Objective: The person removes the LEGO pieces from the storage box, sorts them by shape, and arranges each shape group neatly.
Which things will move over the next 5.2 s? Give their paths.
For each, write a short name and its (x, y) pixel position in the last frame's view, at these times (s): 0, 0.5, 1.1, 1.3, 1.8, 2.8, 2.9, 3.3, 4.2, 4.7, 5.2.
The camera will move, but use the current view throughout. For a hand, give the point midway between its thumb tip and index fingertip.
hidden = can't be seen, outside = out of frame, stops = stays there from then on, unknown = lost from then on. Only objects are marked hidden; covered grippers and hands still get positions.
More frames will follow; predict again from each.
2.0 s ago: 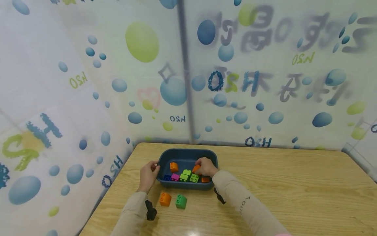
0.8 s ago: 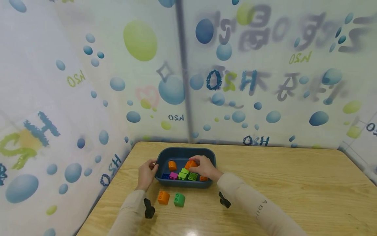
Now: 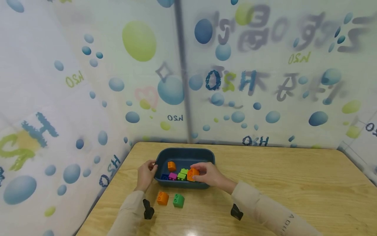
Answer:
orange curved LEGO brick: (193, 174) (194, 190) (198, 201) (199, 201) (198, 201) (200, 200) (199, 200) (197, 202) stops
right hand: (188, 173) (189, 189) (191, 203) (192, 204) (191, 204) (193, 203) (192, 204) (190, 204) (190, 204) (192, 206) (193, 207)

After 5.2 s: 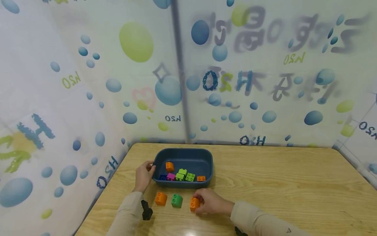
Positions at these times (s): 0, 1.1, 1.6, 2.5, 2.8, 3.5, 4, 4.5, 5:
right hand: (191, 206) (193, 202) (194, 186) (190, 174) stops

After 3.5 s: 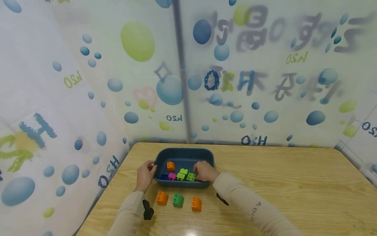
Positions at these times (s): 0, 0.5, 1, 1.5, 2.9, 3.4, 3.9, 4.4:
orange curved LEGO brick: hidden hidden (198, 174) (196, 174) (197, 169) (204, 170) (210, 184) (214, 198)
right hand: (192, 176) (190, 173) (191, 172) (191, 174) (192, 170) (200, 171) (207, 185) (210, 200)

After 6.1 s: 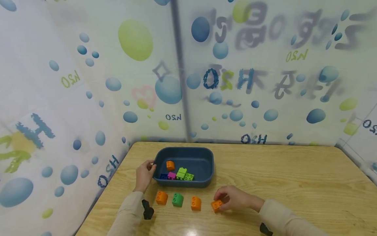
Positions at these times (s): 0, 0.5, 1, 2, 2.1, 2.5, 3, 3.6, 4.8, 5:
right hand: (214, 206) (214, 206) (212, 202) (212, 205) (212, 205) (212, 206) (212, 208) (213, 208) (189, 168) (182, 165)

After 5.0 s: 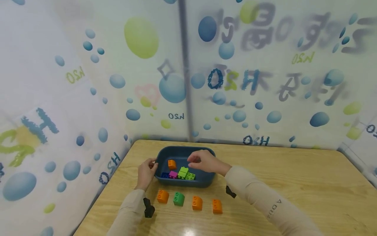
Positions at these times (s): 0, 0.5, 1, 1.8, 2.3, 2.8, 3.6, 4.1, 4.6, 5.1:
orange curved LEGO brick: (172, 165) (172, 165) (172, 165) (171, 164) (172, 166) (174, 166) (175, 164) (181, 162) (191, 164) (205, 173)
right hand: (185, 164) (177, 161) (172, 162) (168, 163) (167, 166) (169, 168) (170, 165) (176, 163) (186, 165) (201, 173)

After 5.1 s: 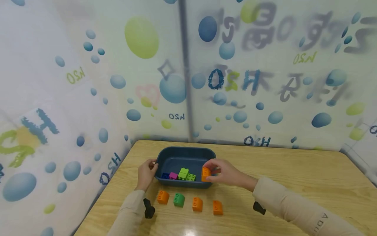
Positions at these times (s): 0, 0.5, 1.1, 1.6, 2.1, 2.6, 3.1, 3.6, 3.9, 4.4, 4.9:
orange curved LEGO brick: (206, 174) (223, 187) (234, 202) (238, 209) stops
right hand: (201, 173) (218, 187) (230, 201) (233, 208) (233, 209) (233, 209) (233, 210) (233, 208) (234, 196) (217, 176) (195, 166)

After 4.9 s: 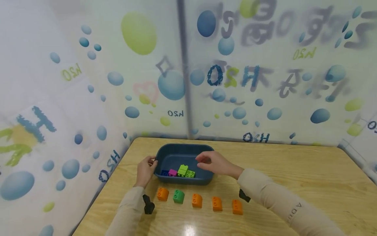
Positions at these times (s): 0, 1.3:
right hand: (194, 164) (185, 174)

